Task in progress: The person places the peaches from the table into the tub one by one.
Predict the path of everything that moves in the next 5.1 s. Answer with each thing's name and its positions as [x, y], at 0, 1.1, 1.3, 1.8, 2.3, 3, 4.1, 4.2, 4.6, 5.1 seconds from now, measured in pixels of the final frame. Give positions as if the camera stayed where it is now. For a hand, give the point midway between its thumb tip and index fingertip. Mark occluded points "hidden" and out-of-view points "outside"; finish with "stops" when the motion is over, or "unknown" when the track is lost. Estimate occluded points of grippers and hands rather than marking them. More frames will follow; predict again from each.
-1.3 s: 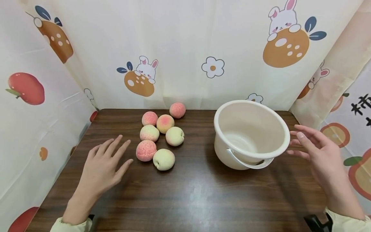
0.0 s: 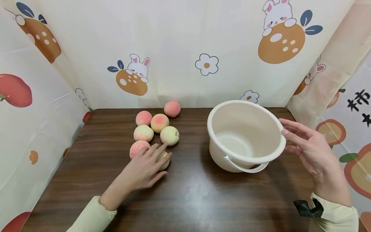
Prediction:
white plastic tub with handle: [245, 136] [241, 151] stops
pale yellow peach: [162, 160] [162, 160] [163, 157] [172, 141] [186, 129] [216, 117] [229, 144] [228, 146] [223, 151] [220, 155]
left hand: [168, 165] [168, 162] [169, 160] [176, 146] [191, 131] [221, 120] [233, 152] [231, 154] [226, 156] [222, 161]
right hand: [283, 127] [278, 135] stops

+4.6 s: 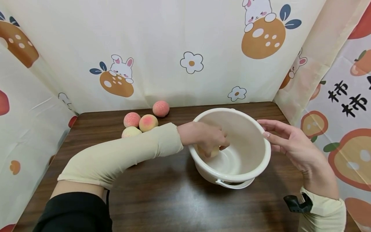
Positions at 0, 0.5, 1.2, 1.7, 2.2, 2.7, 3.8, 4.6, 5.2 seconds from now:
pale yellow peach: [211, 148] [208, 152] [207, 153] [207, 154] stops
left hand: [214, 154] [211, 158] [212, 159] [214, 161] [222, 157] [227, 149] [186, 121] [169, 125] [166, 132]

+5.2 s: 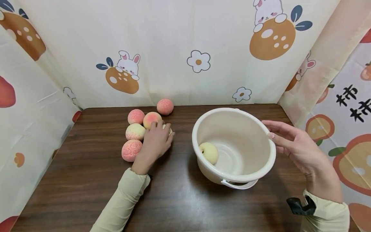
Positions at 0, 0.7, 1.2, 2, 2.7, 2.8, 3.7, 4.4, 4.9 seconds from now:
pale yellow peach with pink blush: [163, 134] [165, 134] [165, 135] [167, 127] [179, 118] [182, 117] [212, 117] [227, 128] [233, 133]
left hand: [171, 130] [173, 133] [172, 134] [174, 127] [185, 119] [188, 119] [222, 120] [233, 138] [238, 144]

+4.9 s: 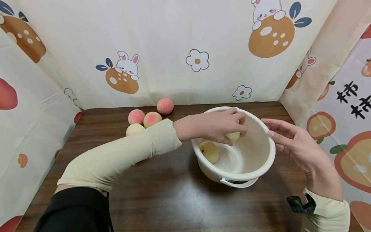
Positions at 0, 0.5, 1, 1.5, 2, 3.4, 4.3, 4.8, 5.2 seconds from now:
pale yellow peach with pink blush: [232, 131] [235, 139] [234, 151] [234, 156] [232, 159] stops
left hand: [238, 143] [239, 150] [241, 161] [240, 165] [239, 169] [240, 161] [231, 144] [203, 146] [177, 151]

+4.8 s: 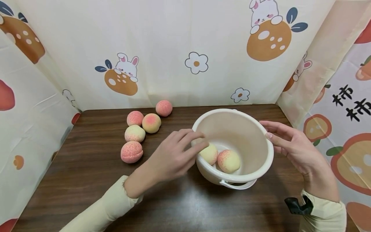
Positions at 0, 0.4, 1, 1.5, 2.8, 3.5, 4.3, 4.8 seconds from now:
pink peach: [132, 152] [132, 152] [132, 152] [132, 152] [135, 154] [136, 153] [143, 149] [149, 144]
left hand: [202, 148] [176, 153] [149, 150] [140, 149] [143, 154] [143, 153] [150, 149] [155, 144]

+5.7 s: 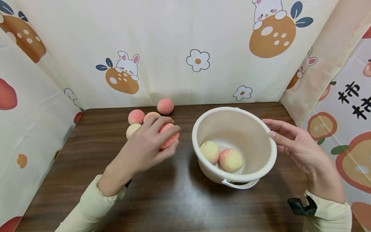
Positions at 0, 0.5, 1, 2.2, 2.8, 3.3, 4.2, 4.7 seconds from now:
pink peach: [167, 136] [182, 133] [198, 130] [222, 135] [223, 135] [224, 137] stops
left hand: [176, 136] [191, 133] [206, 132] [225, 144] [221, 143] [223, 144] [229, 145] [231, 145]

